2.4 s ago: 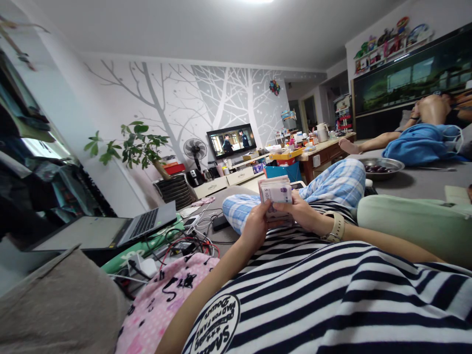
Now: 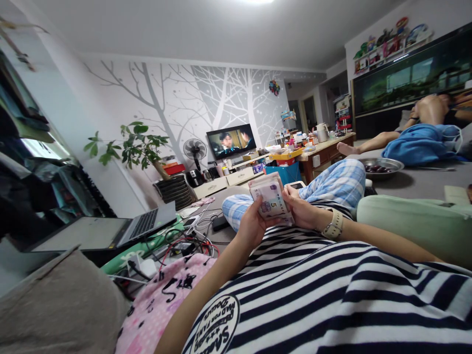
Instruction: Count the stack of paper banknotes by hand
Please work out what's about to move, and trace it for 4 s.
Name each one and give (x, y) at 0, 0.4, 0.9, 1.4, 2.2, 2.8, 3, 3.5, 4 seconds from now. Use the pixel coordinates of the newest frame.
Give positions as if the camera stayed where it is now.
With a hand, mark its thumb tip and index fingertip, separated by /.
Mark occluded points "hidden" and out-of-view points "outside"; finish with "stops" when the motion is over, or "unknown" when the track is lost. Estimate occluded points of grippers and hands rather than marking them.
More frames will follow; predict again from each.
right hand: (278, 191)/(269, 197) (285, 187)/(270, 192) (284, 187)/(279, 191) (274, 199)/(283, 200) (275, 199)/(284, 204) (275, 203)/(279, 205) (276, 202)/(279, 206) (279, 201)/(280, 208) (279, 202)/(281, 214)

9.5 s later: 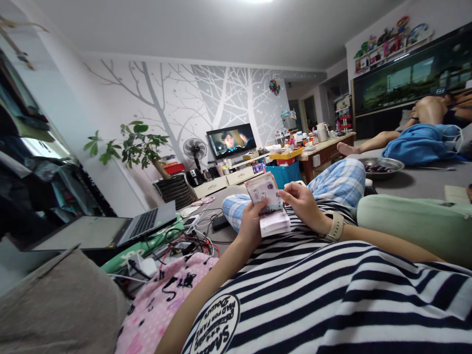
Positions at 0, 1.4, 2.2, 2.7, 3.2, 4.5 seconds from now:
right hand: (278, 192)/(286, 200) (279, 199)/(280, 206) (279, 201)/(280, 213) (279, 192)/(285, 202) (279, 192)/(285, 202) (278, 200)/(277, 206)

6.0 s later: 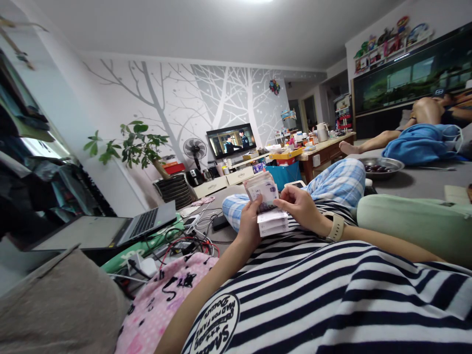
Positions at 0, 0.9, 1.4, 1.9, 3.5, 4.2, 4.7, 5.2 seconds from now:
right hand: (274, 201)/(284, 204) (278, 197)/(285, 205) (277, 200)/(278, 205) (277, 200)/(279, 206) (278, 198)/(281, 203) (278, 200)/(278, 203) (278, 203)/(280, 210) (276, 205)/(282, 215)

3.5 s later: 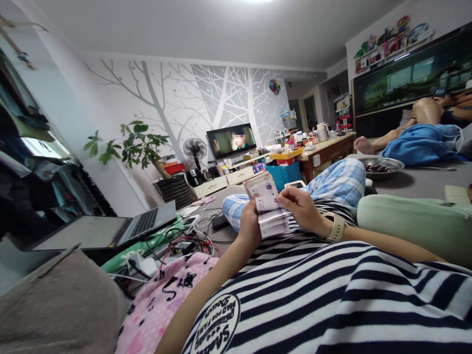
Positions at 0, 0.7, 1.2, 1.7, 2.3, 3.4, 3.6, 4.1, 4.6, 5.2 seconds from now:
right hand: (278, 198)/(281, 204) (278, 200)/(278, 203) (278, 203)/(280, 211) (276, 205)/(282, 216) (274, 204)/(284, 212) (278, 195)/(286, 201) (279, 195)/(285, 201) (279, 193)/(283, 199) (279, 194)/(282, 199) (276, 200)/(278, 207)

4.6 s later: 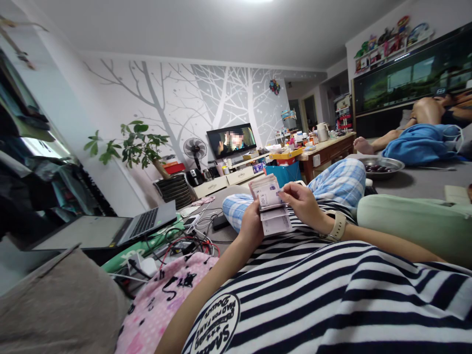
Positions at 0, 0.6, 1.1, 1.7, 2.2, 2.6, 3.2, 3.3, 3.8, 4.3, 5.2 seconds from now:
right hand: (279, 194)/(282, 199) (276, 199)/(278, 206) (276, 200)/(278, 207) (277, 194)/(284, 195) (277, 196)/(286, 204) (277, 197)/(283, 205) (278, 199)/(282, 207) (278, 199)/(283, 207) (280, 196)/(282, 205) (279, 198)/(281, 211) (277, 195)/(286, 202)

